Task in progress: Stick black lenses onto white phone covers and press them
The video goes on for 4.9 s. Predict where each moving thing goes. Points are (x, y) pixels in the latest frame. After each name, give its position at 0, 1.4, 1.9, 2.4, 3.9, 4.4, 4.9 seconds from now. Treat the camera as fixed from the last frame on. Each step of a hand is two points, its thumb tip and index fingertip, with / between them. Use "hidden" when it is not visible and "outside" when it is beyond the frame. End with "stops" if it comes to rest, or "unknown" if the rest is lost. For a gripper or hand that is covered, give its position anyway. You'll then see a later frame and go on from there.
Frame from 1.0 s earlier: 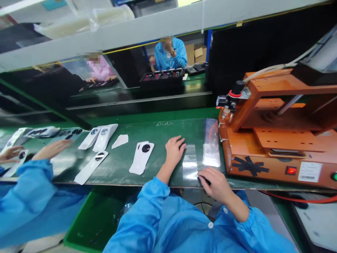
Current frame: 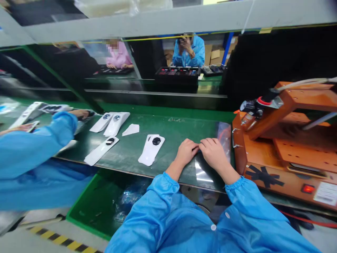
white phone cover with black lens: (102, 150) (102, 150) hidden hidden (196, 173) stops
small clear lens film: hidden hidden hidden hidden hidden (206, 155) (192, 159)
left hand: (199, 147)/(200, 147) (113, 173)/(110, 169) unknown
right hand: (201, 146)/(201, 147) (195, 168)/(196, 169) (196, 168)/(197, 169) (201, 162)/(202, 166) (212, 158)/(211, 161) (210, 157)/(210, 157) (196, 158)/(196, 161)

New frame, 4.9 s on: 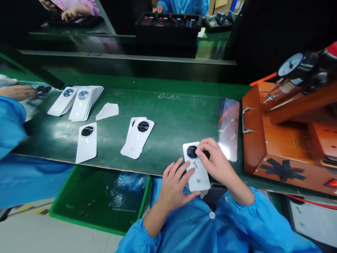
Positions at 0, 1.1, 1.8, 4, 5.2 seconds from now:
white phone cover with black lens: hidden hidden hidden outside (257, 216)
white phone cover with black lens: (196, 167) (197, 167) (197, 168) outside outside
left hand: (199, 191)/(195, 170) (200, 192)/(195, 171) (199, 192)/(194, 171) outside (254, 212)/(244, 216)
right hand: (199, 150)/(198, 154) (199, 147)/(200, 151) (198, 148)/(198, 151) outside outside/(331, 148)

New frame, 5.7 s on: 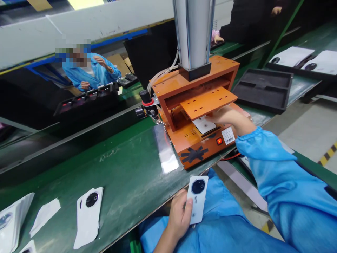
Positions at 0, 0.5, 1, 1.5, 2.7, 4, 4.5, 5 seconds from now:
white phone cover with black lens: (196, 199) (206, 188) (207, 176) (210, 188) (246, 159) hidden hidden hidden
left hand: (191, 198)/(192, 207) (200, 195)/(202, 196) (201, 180)/(199, 186) (202, 187)/(209, 186) (172, 184)/(172, 180) (173, 184)/(172, 180) (173, 184)/(174, 180) (168, 177)/(166, 165)

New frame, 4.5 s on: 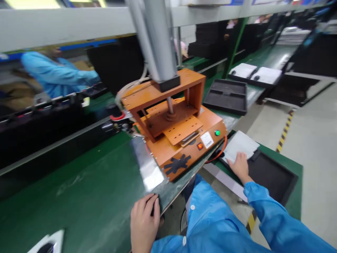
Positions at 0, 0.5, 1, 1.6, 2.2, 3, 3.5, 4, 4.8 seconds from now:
white phone cover with black lens: outside outside outside outside outside outside outside outside (119, 234)
clear plastic film strip: hidden hidden (143, 177) (121, 202) (123, 204) (115, 208) (118, 212) (114, 216) (114, 216)
left hand: (158, 200)/(159, 194) (152, 193)/(149, 180) (158, 177)/(152, 170) (147, 216)/(134, 204) (142, 206)/(137, 199) (137, 206)/(139, 202) (134, 217)/(128, 194) outside outside/(108, 241)
right hand: (230, 158)/(241, 153) (217, 168)/(219, 154) (171, 215)/(162, 219) (162, 205)/(157, 206) (156, 205)/(151, 206) (138, 206)/(137, 205) (138, 217)/(134, 216) (138, 208)/(135, 208) (119, 200)/(123, 201)

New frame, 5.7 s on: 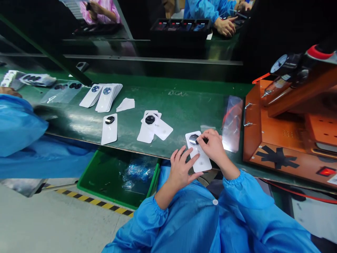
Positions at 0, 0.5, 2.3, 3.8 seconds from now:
white phone cover with black lens: (199, 152) (198, 151) outside (336, 153)
right hand: (199, 138)/(199, 141) (200, 138)/(200, 140) outside outside

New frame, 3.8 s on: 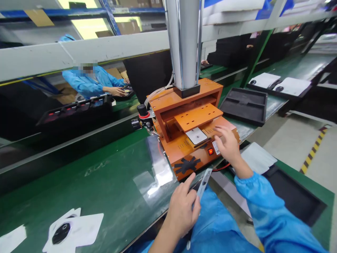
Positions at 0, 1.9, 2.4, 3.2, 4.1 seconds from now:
white phone cover with black lens: (204, 184) (291, 178) (283, 178) (237, 168) hidden
right hand: (217, 138)/(212, 131) (304, 183)/(301, 183) (285, 182)/(287, 180) (237, 172)/(240, 163) (239, 171)/(246, 165)

